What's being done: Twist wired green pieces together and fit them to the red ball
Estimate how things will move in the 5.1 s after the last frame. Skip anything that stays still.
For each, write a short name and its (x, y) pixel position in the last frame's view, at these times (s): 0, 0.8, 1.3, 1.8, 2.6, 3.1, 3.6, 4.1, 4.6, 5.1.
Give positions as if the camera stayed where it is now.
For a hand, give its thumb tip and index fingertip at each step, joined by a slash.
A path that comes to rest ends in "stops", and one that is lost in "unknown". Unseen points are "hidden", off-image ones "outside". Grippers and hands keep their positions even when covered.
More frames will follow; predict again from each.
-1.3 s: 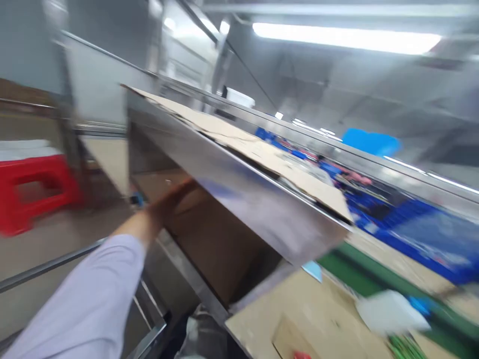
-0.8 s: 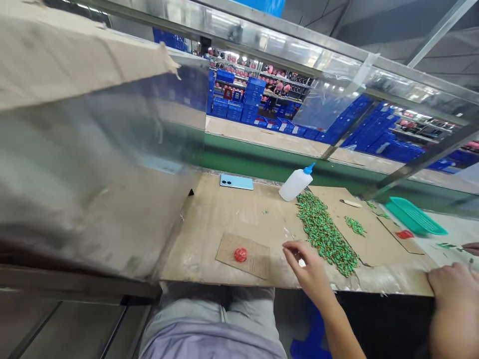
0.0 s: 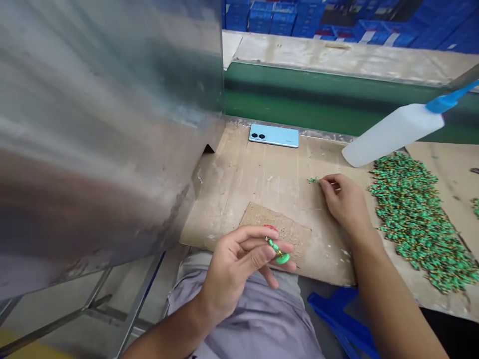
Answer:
green figurine on round base: (278, 252) (281, 258) (275, 256) (270, 255) (245, 268) (242, 268) (243, 268) (239, 249) (242, 242) (246, 244)
tiny green figurine limb: hidden hidden (308, 195) (301, 213) (274, 265) (271, 266) (271, 264) (281, 234) (277, 231) (277, 229)
left hand: (276, 246)/(278, 237) (280, 256)/(278, 242) (275, 253)/(272, 241) (268, 254)/(273, 239) (270, 262)/(272, 269) (268, 264)/(271, 269) (265, 261)/(269, 267) (248, 250)/(260, 240) (246, 244)/(255, 235) (248, 246)/(258, 234)
right hand: (322, 182)/(320, 183) (315, 184)/(316, 185) (307, 190)/(310, 191) (304, 211)/(307, 208) (276, 272)/(278, 267) (272, 269)/(276, 273) (273, 267)/(276, 275) (285, 237)/(286, 245) (279, 232)/(278, 238) (278, 232)/(281, 240)

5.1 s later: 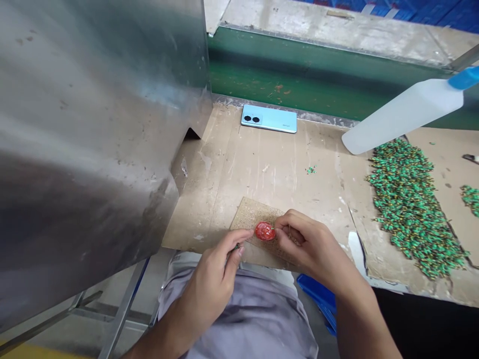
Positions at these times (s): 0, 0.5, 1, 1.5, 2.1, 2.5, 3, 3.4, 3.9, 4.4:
green figurine on round base: (238, 246) (239, 253) (257, 285) (265, 296) (253, 287) (258, 268) (257, 263) (275, 303) (275, 306) (275, 309)
tiny green figurine limb: (273, 227) (281, 234) (266, 273) (263, 283) (302, 255) (308, 243) (308, 238) (282, 286) (274, 296) (272, 300)
left hand: (241, 248)/(252, 234) (249, 256)/(250, 253) (266, 285)/(256, 270) (268, 295)/(265, 284) (252, 283)/(251, 281) (253, 265)/(259, 268) (251, 260)/(257, 265) (279, 306)/(272, 294) (276, 312)/(274, 300) (275, 310)/(273, 303)
right hand: (274, 231)/(277, 239) (285, 238)/(286, 247) (270, 276)/(272, 284) (266, 287)/(270, 298) (304, 263)/(308, 271) (312, 247)/(311, 253) (312, 244)/(314, 250) (289, 291)/(291, 299) (278, 299)/(282, 310) (280, 301)/(279, 310)

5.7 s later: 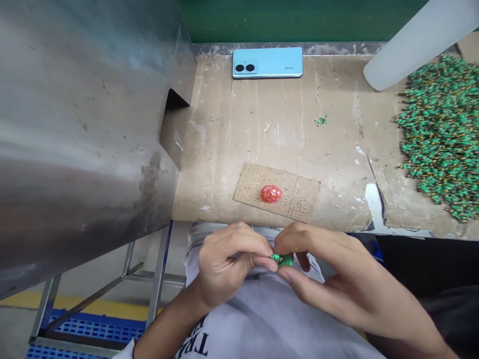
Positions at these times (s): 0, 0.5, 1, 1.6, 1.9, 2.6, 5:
green figurine on round base: (281, 259) (275, 256) (273, 253) (269, 253) (270, 252) (271, 255) (280, 228)
left hand: (280, 265)/(273, 261) (274, 263)/(280, 251) (264, 255)/(275, 250) (270, 258)/(270, 261) (273, 258)/(269, 257) (276, 265)/(264, 260) (270, 234)/(288, 237)
right hand: (281, 272)/(278, 266) (291, 261)/(282, 260) (290, 257)/(281, 261) (288, 257)/(278, 260) (291, 258)/(278, 262) (292, 262)/(270, 261) (305, 246)/(286, 241)

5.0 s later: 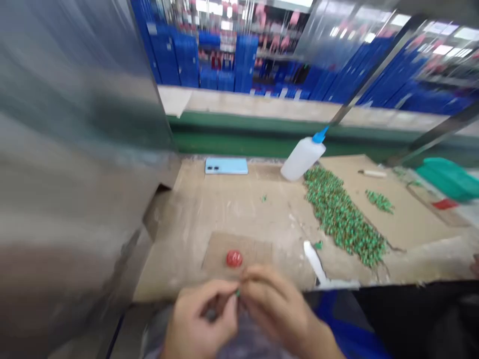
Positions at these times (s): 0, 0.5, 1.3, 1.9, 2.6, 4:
green figurine on round base: (237, 293) (246, 311) (234, 313) (236, 316) (239, 316) hidden
green figurine on round base: (318, 245) (318, 245) (318, 245) (318, 245) (318, 245) (295, 253)
left hand: (232, 301)/(245, 302) (242, 317)/(252, 311) (240, 322)/(230, 322) (240, 327)/(219, 317) (237, 324)/(219, 324) (245, 295)/(247, 288)
right hand: (253, 306)/(241, 304) (254, 313)/(249, 312) (247, 320)/(233, 321) (235, 330)/(234, 314) (236, 331)/(232, 322) (306, 269)/(295, 266)

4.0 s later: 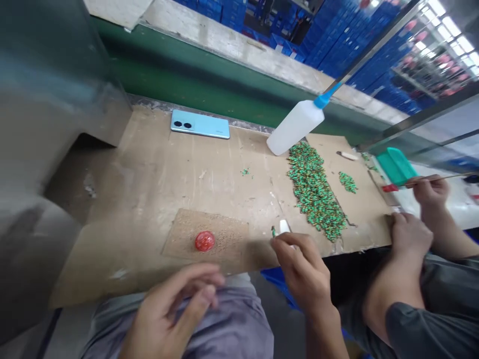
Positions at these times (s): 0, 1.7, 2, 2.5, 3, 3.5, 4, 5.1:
green figurine on round base: (273, 232) (177, 313) (180, 304) (169, 302) (189, 293) (199, 312) (198, 300) hidden
tiny green figurine limb: hidden hidden hidden (254, 179) (239, 212) (204, 288) (205, 282) (211, 241)
left hand: (212, 285)/(215, 274) (177, 294)/(186, 277) (179, 291)/(188, 277) (177, 292)/(183, 276) (196, 287)/(204, 275) (202, 295)/(208, 298) (198, 287)/(204, 292) (184, 272)/(196, 267)
right hand: (280, 247)/(270, 245) (254, 177)/(251, 181) (265, 176)/(261, 173) (259, 180)/(255, 181) (229, 235)/(230, 241) (214, 297)/(202, 303) (211, 283)/(207, 292) (215, 240)/(216, 246)

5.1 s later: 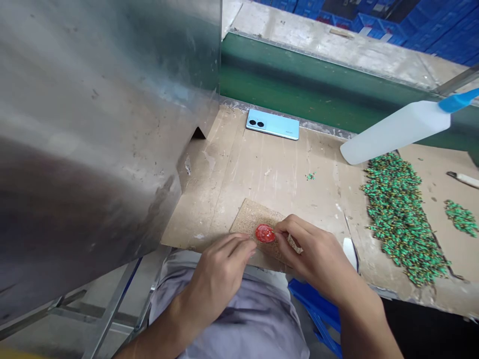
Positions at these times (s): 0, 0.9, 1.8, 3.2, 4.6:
green figurine on round base: hidden hidden hidden (263, 274) (275, 307)
tiny green figurine limb: (273, 232) (273, 230) (306, 239) (283, 277) (270, 294)
left hand: (248, 250)/(258, 250) (245, 252)/(257, 250) (246, 250)/(256, 248) (266, 275)/(259, 259) (272, 308)/(273, 297)
right hand: (278, 233)/(276, 238) (277, 231)/(277, 236) (309, 243)/(309, 250) (282, 280)/(285, 282) (275, 296)/(278, 313)

